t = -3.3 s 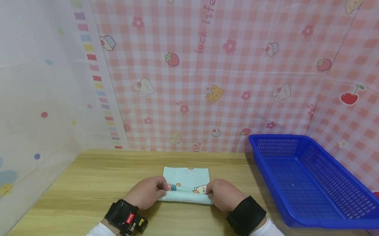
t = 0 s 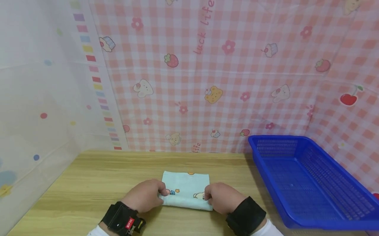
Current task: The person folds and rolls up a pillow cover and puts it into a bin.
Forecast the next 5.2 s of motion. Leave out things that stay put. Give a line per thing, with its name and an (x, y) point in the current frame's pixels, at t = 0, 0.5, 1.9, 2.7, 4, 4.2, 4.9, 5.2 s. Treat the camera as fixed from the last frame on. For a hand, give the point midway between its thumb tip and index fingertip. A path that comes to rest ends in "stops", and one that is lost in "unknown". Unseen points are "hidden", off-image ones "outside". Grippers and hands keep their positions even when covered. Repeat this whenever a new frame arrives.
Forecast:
left hand: (165, 197) (167, 195) (167, 192) (168, 190) (168, 194) (174, 194) (179, 195) (179, 193)
right hand: (206, 197) (205, 197) (206, 197) (205, 196) (202, 200) (201, 201) (196, 198) (198, 196)

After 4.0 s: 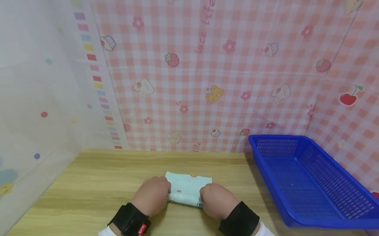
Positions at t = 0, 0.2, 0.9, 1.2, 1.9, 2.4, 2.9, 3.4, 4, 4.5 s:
left hand: (168, 192) (174, 193) (180, 194) (180, 192) (182, 185) (180, 191) (179, 192) (179, 192) (180, 188) (181, 184)
right hand: (203, 199) (201, 200) (196, 197) (198, 195) (198, 189) (195, 191) (194, 193) (195, 192) (193, 189) (192, 185)

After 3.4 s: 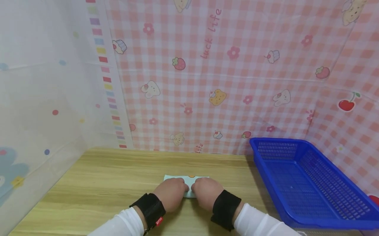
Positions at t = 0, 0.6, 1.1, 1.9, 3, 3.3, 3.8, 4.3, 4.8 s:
left hand: (181, 190) (182, 186) (183, 182) (181, 185) (182, 185) (182, 185) (183, 184) (181, 185) (180, 181)
right hand: (197, 191) (195, 187) (195, 185) (194, 183) (196, 187) (195, 187) (195, 186) (196, 187) (195, 183)

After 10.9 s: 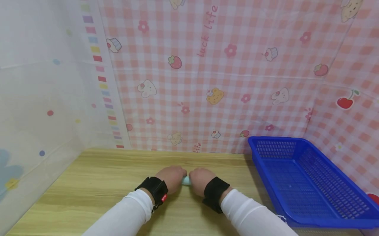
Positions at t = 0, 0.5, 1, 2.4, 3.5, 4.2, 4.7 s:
light blue pillow cover: (187, 181) (187, 182) (189, 182) (189, 183) (195, 167) (226, 148) (263, 150)
left hand: (180, 178) (181, 180) (182, 181) (186, 175) (176, 167) (167, 169) (166, 168)
right hand: (194, 181) (192, 181) (195, 182) (189, 183) (201, 171) (229, 154) (264, 156)

